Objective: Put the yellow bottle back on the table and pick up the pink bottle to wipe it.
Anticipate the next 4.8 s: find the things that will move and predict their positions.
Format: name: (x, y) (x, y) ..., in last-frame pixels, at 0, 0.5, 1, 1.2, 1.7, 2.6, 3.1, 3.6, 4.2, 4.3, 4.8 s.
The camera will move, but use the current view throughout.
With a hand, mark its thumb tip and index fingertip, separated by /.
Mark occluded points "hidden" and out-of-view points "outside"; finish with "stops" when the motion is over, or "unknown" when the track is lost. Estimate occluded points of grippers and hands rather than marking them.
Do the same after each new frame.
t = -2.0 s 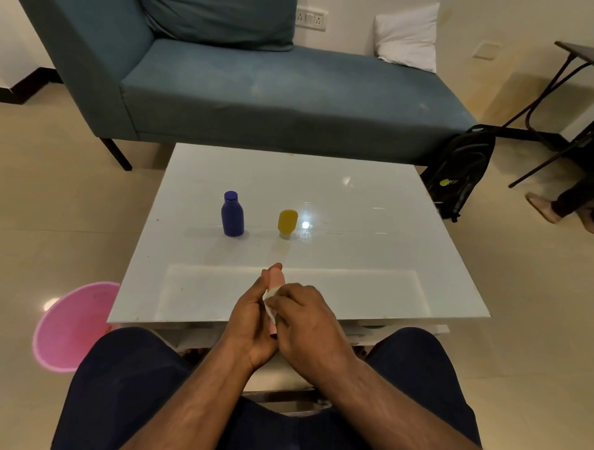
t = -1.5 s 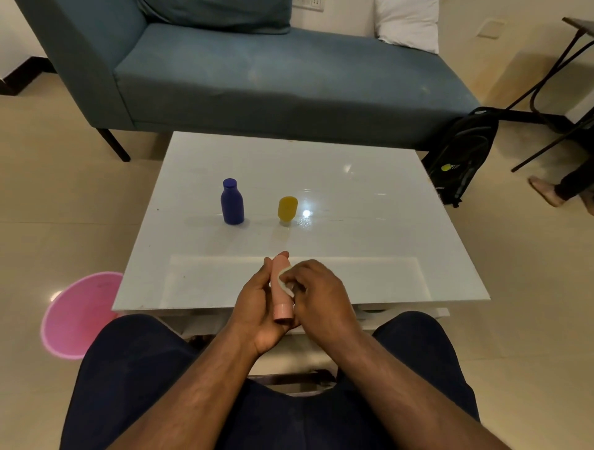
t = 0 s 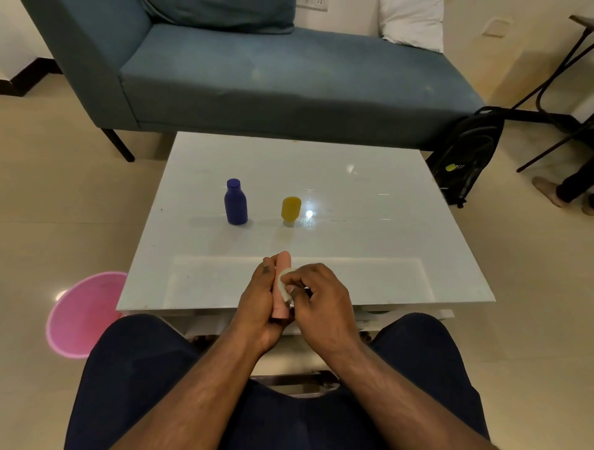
pink bottle: (280, 286) (284, 286) (280, 286) (284, 288) (284, 269) (293, 257) (297, 258) (299, 255) (289, 230) (289, 229) (278, 228)
white folded wipe: (284, 285) (294, 262) (287, 275) (295, 272) (294, 263) (301, 225) (301, 234) (314, 227) (292, 241) (295, 244) (300, 234)
left hand: (272, 261)/(290, 263) (273, 255)/(297, 268) (274, 258)/(294, 269) (275, 260)/(293, 272) (271, 242)/(298, 247) (274, 211)/(310, 237) (280, 212)/(319, 241) (292, 210)/(319, 230) (277, 199)/(305, 204) (274, 197)/(300, 205) (275, 207)/(281, 207)
right hand: (294, 281)/(285, 276) (306, 259)/(295, 251) (294, 288)/(284, 273) (303, 275)/(294, 262) (305, 262)/(294, 250) (307, 228)/(299, 215) (309, 241)/(299, 224) (324, 225)/(312, 215) (303, 250)/(290, 234) (305, 249)/(293, 234) (306, 246)/(300, 231)

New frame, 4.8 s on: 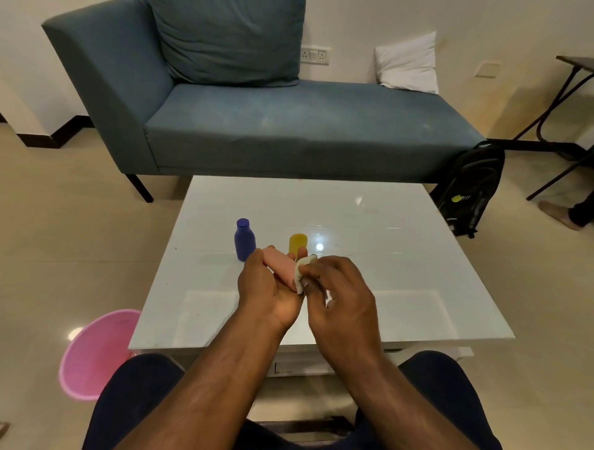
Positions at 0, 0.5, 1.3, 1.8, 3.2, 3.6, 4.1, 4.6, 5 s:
pink bottle: (282, 266) (279, 261) (286, 262) (293, 267) (300, 282) (291, 270) (286, 265) stops
white folded wipe: (302, 273) (297, 270) (299, 269) (298, 262) (318, 263) (294, 299) (299, 295) (294, 305) (301, 302)
left hand: (279, 247)/(285, 246) (270, 242)/(277, 240) (275, 223)/(303, 228) (286, 235)/(306, 242) (290, 252)/(311, 258) (281, 247)/(310, 256) (284, 246)/(287, 243) (278, 244)/(285, 237) (286, 245)/(278, 234)
right hand: (308, 284)/(301, 270) (304, 286)/(297, 273) (301, 267)/(300, 257) (305, 269)/(299, 258) (323, 261)/(315, 250) (299, 303)/(290, 290) (292, 293)/(292, 284) (291, 293)/(295, 283) (293, 291)/(301, 283)

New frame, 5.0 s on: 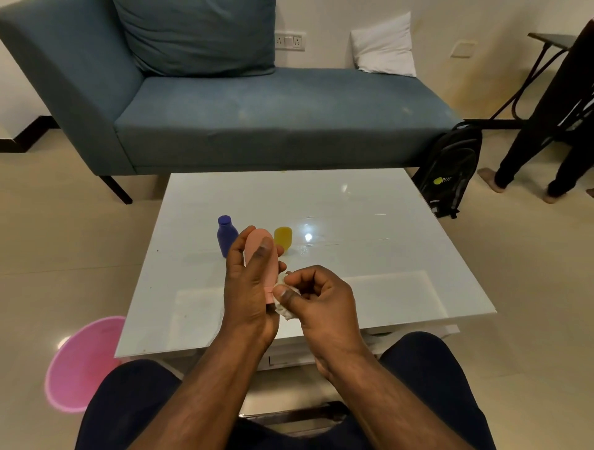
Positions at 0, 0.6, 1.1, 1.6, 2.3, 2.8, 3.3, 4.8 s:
pink bottle: (266, 264) (267, 264) (269, 271) (273, 273) (279, 277) (294, 275) (286, 276) (286, 271)
white folded wipe: (285, 298) (275, 276) (281, 281) (285, 282) (285, 280) (302, 249) (292, 260) (287, 266)
left hand: (266, 242)/(259, 230) (260, 250)/(261, 238) (251, 249)/(260, 237) (265, 251)/(276, 248) (270, 261)/(283, 252) (299, 267)/(297, 247) (299, 271)/(300, 254) (270, 249)/(297, 259)
right hand: (276, 288)/(283, 279) (283, 298)/(273, 278) (283, 301)/(277, 281) (289, 300)/(281, 283) (296, 288)/(280, 276) (307, 251)/(301, 234) (294, 269)/(281, 251) (299, 271)/(287, 261)

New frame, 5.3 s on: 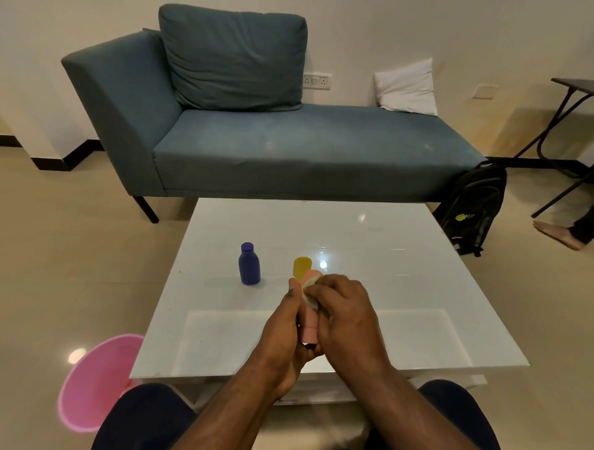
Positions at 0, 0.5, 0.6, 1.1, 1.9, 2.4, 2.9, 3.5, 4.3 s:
pink bottle: (309, 309) (308, 306) (308, 295) (310, 306) (314, 307) (311, 313) (308, 310) (310, 305) (313, 310)
white folded wipe: (310, 290) (304, 303) (301, 314) (308, 295) (317, 292) (316, 286) (311, 294) (316, 291) (321, 290)
left hand: (295, 284)/(321, 294) (290, 282)/(321, 295) (288, 280)/(319, 296) (296, 278)/(324, 291) (305, 294)/(322, 288) (314, 300)/(321, 284) (300, 296)/(318, 278) (306, 294)/(316, 284) (307, 298)/(311, 282)
right hand: (309, 304)/(304, 291) (305, 318)/(296, 307) (307, 326)/(294, 315) (313, 308)/(307, 292) (325, 301)/(316, 287) (316, 296)/(312, 281) (320, 300)/(310, 288) (320, 297)/(313, 290) (324, 288)/(321, 281)

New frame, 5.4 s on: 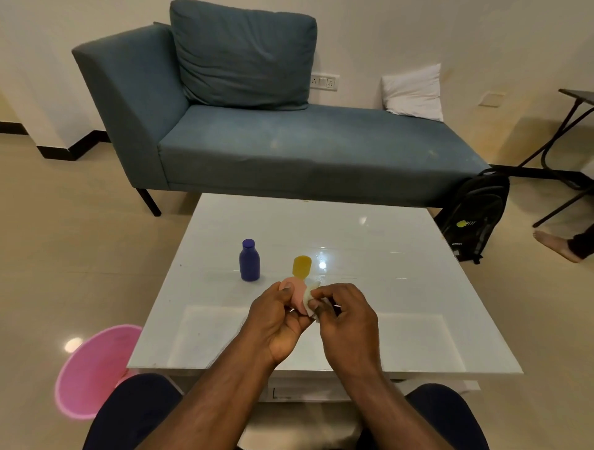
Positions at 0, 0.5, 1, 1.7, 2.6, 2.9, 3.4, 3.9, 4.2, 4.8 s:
pink bottle: (296, 294) (290, 293) (295, 285) (311, 297) (315, 299) (315, 305) (324, 287) (331, 281) (345, 282) (350, 269)
white folded wipe: (310, 299) (316, 306) (297, 308) (319, 277) (324, 285) (323, 280) (330, 289) (366, 289) hidden hidden
left hand: (294, 288)/(300, 286) (302, 279)/(291, 269) (291, 260)/(304, 266) (305, 277)/(315, 265) (321, 284)/(319, 273) (322, 305)/(319, 278) (324, 301)/(321, 275) (332, 295)/(325, 274) (350, 290)/(341, 278) (348, 272)/(348, 264)
right hand: (317, 303)/(314, 294) (316, 306)/(313, 298) (300, 312)/(293, 302) (324, 280)/(320, 271) (317, 286)/(319, 279) (312, 312)/(317, 289) (333, 295)/(328, 286) (366, 286)/(359, 270) (352, 284)/(352, 275) (357, 271)/(355, 265)

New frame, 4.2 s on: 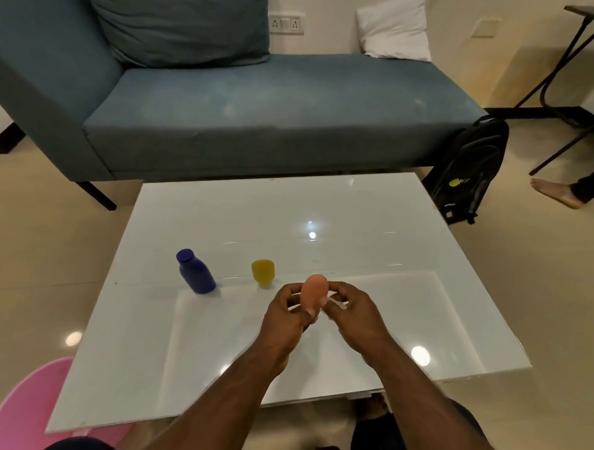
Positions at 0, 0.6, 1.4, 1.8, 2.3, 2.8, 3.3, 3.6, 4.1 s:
pink bottle: (314, 294) (324, 268) stops
white folded wipe: hidden hidden hidden hidden (301, 345) (267, 364) (214, 375) (202, 373) (207, 371)
left hand: (320, 303)/(309, 287) (321, 272)/(321, 260) (325, 270)/(321, 258) (324, 292)/(325, 292) (296, 335)/(300, 329) (259, 359)/(267, 345) (207, 371)/(204, 353) (196, 367)/(189, 359) (191, 360)/(185, 332)
right hand: (322, 297)/(322, 283) (332, 270)/(329, 262) (336, 269)/(334, 258) (341, 289)/(343, 278) (305, 331)/(304, 308) (275, 353)/(274, 352) (234, 363)/(237, 347) (227, 359)/(222, 352) (232, 357)/(234, 334)

